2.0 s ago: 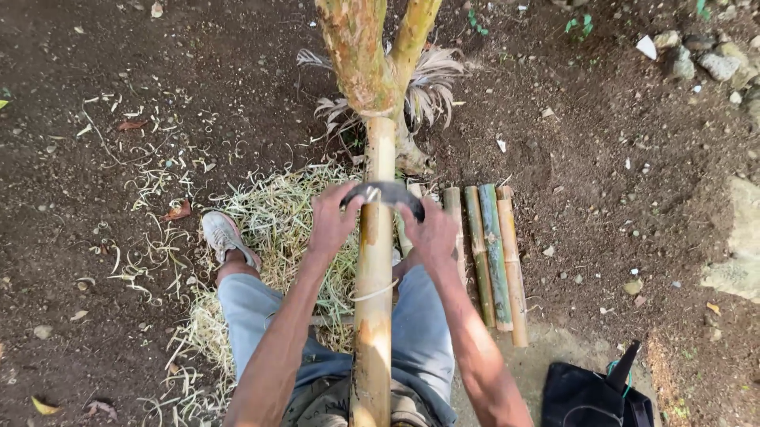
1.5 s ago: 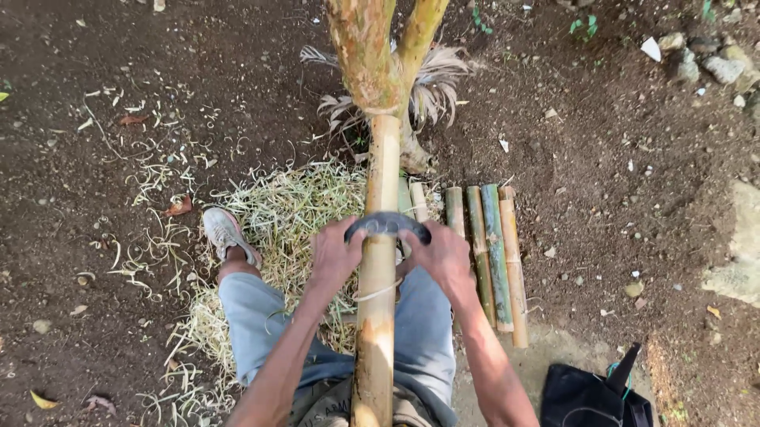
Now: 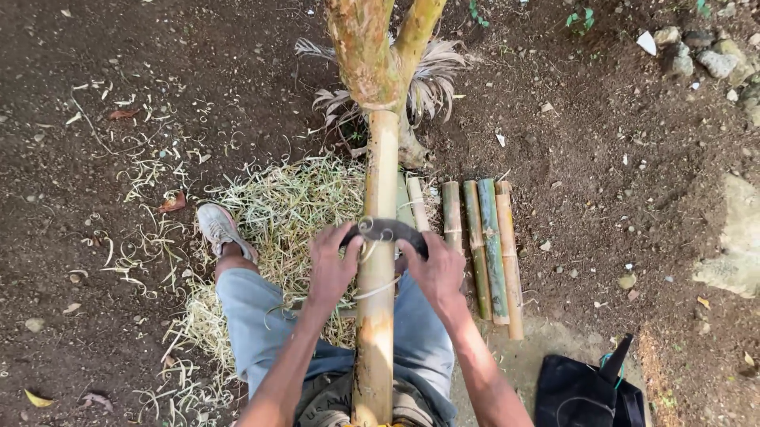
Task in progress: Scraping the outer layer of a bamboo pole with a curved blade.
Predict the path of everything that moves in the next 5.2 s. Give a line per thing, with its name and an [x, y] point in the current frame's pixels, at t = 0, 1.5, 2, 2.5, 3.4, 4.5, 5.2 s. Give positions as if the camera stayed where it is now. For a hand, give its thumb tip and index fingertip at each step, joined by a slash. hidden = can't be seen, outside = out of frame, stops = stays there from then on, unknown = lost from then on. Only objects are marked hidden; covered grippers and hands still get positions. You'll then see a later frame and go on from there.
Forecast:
curved metal sickle blade: [387, 229] [379, 183] [373, 256] [383, 131] [377, 216] [445, 287] [415, 226]
left hand: [359, 240]/[352, 226] [354, 194]/[352, 178] [344, 275]/[340, 260] [358, 143]/[357, 129] [348, 228]/[343, 214] [398, 300]/[377, 273] [353, 267]/[341, 245]
right hand: [401, 243]/[420, 238] [394, 194]/[413, 190] [384, 266]/[412, 266] [396, 139]/[417, 140] [393, 228]/[413, 226] [447, 298]/[443, 315] [427, 251]/[426, 265]

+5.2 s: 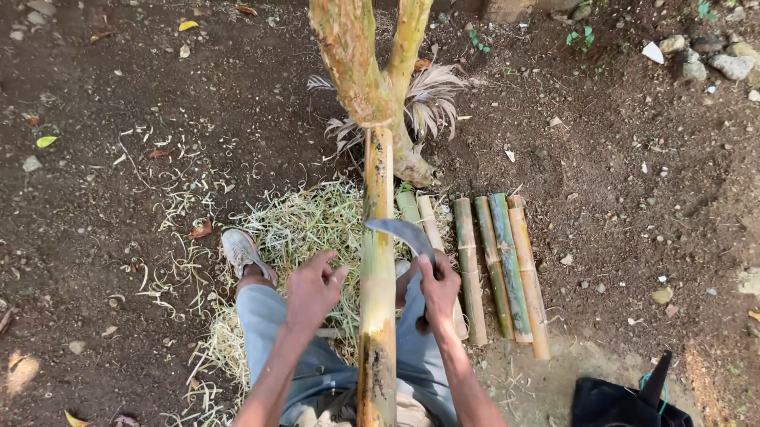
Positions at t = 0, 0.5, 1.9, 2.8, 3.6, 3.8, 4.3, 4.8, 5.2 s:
curved metal sickle blade: [410, 234] [389, 189] [390, 142] [390, 205] [388, 179] [389, 141] [388, 153] [387, 195] [389, 245]
left hand: [345, 271]/[332, 250] [356, 182]/[350, 175] [372, 141]/[359, 129] [371, 205]/[358, 198] [371, 179]/[356, 176] [372, 146]/[356, 138] [370, 156]/[355, 143] [368, 197]/[353, 189] [369, 248]/[354, 244]
right hand: [423, 257]/[423, 273] [399, 207]/[408, 219] [392, 153]/[401, 155] [396, 219]/[405, 212] [394, 189]/[405, 193] [393, 151]/[407, 156] [392, 165]/[406, 168] [397, 206]/[411, 202] [399, 257]/[416, 248]

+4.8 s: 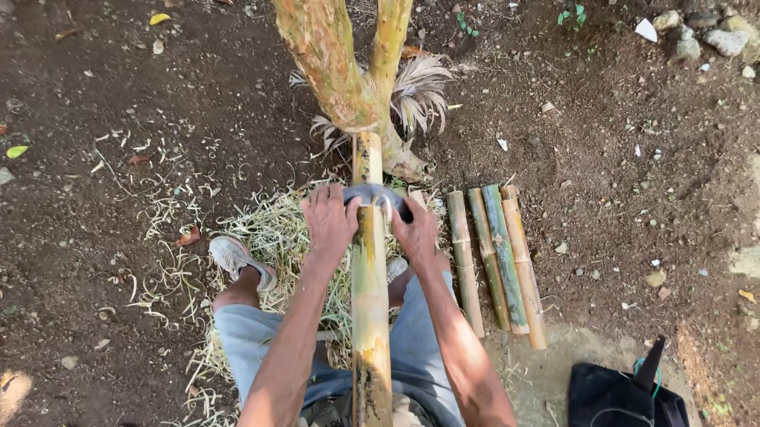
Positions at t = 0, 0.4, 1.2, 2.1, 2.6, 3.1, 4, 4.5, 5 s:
curved metal sickle blade: [378, 196] [381, 250] [373, 145] [372, 199] [373, 262] [370, 216] [367, 151] [368, 190] [367, 240]
left hand: [357, 199]/[342, 192] [360, 255]/[344, 251] [352, 155]/[344, 152] [348, 207]/[337, 200] [348, 273]/[338, 264] [344, 224]/[336, 233] [346, 162]/[335, 156] [345, 201]/[336, 200] [342, 249]/[331, 244]
right hand: [388, 207]/[402, 201] [391, 261]/[408, 250] [382, 155]/[403, 156] [382, 211]/[401, 208] [385, 274]/[406, 269] [379, 225]/[402, 224] [375, 163]/[395, 161] [377, 203]/[401, 199] [376, 252]/[399, 249]

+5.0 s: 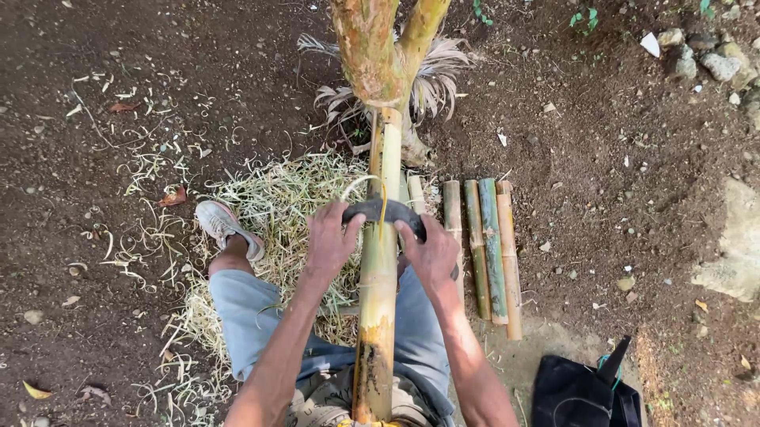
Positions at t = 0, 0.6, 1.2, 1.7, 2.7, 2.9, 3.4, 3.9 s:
curved metal sickle blade: [387, 211] [384, 209] [390, 125] [386, 194] [444, 269] [444, 265] [420, 215] [397, 163]
long partly scraped bamboo pole: [379, 268] [379, 268] [379, 268] [379, 268] [384, 270] [384, 274] [398, 267] [398, 267]
left hand: [361, 218]/[349, 213] [358, 214]/[350, 221] [370, 132]/[358, 124] [362, 204]/[352, 204] [401, 282]/[382, 259] [399, 284]/[375, 259] [349, 274]/[338, 259] [377, 159]/[371, 145]
right hand: [397, 224]/[418, 223] [395, 217]/[416, 217] [403, 137]/[425, 135] [402, 206]/[420, 198] [452, 292]/[446, 299] [449, 286]/[444, 294] [433, 242]/[429, 252] [402, 177]/[408, 188]

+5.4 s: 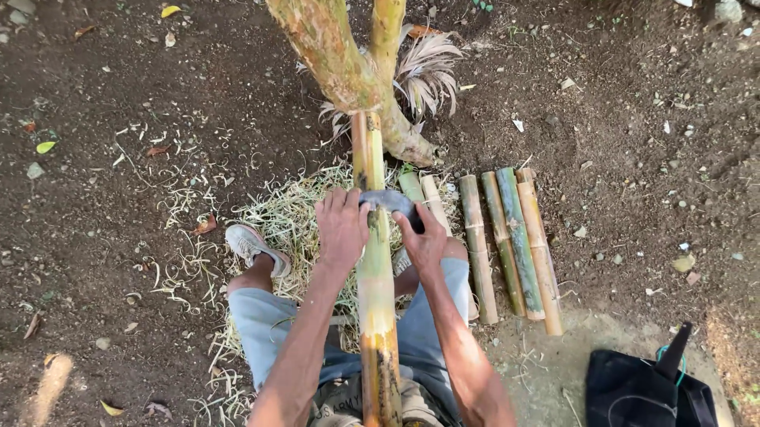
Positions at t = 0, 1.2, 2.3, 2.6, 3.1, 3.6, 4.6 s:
curved metal sickle blade: [393, 202] [381, 129] [390, 235] [386, 158] [381, 125] [390, 168] [392, 257]
left hand: [367, 206]/[358, 192] [361, 135]/[353, 125] [364, 239]/[357, 228] [362, 158]/[361, 156] [360, 130]/[354, 123] [364, 171]/[359, 167] [361, 262]/[351, 257]
right hand: [396, 214]/[414, 204] [388, 147]/[407, 147] [398, 246]/[417, 236] [392, 170]/[413, 167] [387, 138]/[410, 130] [395, 182]/[417, 176] [400, 271]/[416, 255]

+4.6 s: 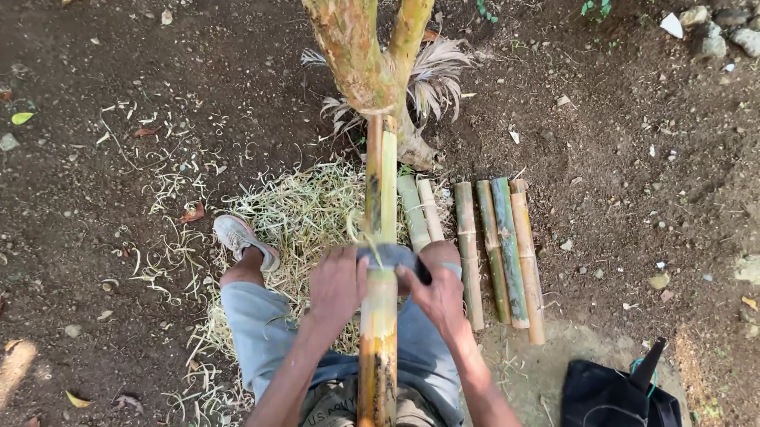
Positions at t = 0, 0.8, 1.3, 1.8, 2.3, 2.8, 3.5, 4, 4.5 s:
curved metal sickle blade: [394, 256] [391, 126] [390, 157] [386, 246] [381, 244] [378, 255] [388, 279] [398, 202] [387, 129]
left hand: [364, 260]/[354, 254] [367, 134]/[361, 125] [365, 162]/[359, 162] [357, 255]/[350, 249] [350, 252]/[343, 245] [350, 255]/[350, 243] [360, 255]/[361, 235] [369, 199]/[368, 198] [366, 136]/[364, 133]
right hand: [402, 270]/[417, 256] [400, 136]/[421, 123] [399, 172]/[421, 161] [396, 256]/[418, 243] [393, 256]/[410, 235] [408, 258]/[405, 253] [411, 272]/[418, 270] [409, 208]/[417, 226] [397, 135]/[414, 121]

